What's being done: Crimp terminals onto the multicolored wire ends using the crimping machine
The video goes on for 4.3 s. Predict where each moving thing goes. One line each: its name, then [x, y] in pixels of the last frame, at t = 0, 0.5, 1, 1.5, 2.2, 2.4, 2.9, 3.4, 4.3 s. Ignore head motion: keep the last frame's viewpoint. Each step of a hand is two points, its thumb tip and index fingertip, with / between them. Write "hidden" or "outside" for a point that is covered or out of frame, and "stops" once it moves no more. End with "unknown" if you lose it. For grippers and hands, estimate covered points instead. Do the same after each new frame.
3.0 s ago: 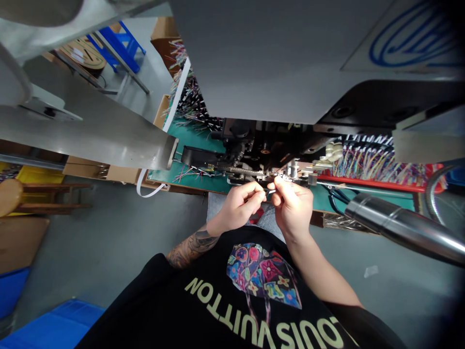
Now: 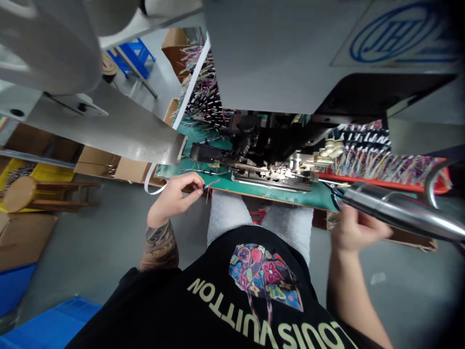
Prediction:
black-sleeved multicolored wire cable: [203, 187] [264, 214] [266, 204] [271, 191] [268, 186] [267, 182] [268, 183] stops
left hand: [205, 188]/[202, 191] [252, 199]/[254, 207] [265, 207]/[266, 209] [267, 194]/[272, 196] [264, 190]/[268, 192] [265, 189]/[268, 192] [263, 188]/[267, 190] [267, 191]/[265, 196] [266, 188]/[268, 192]

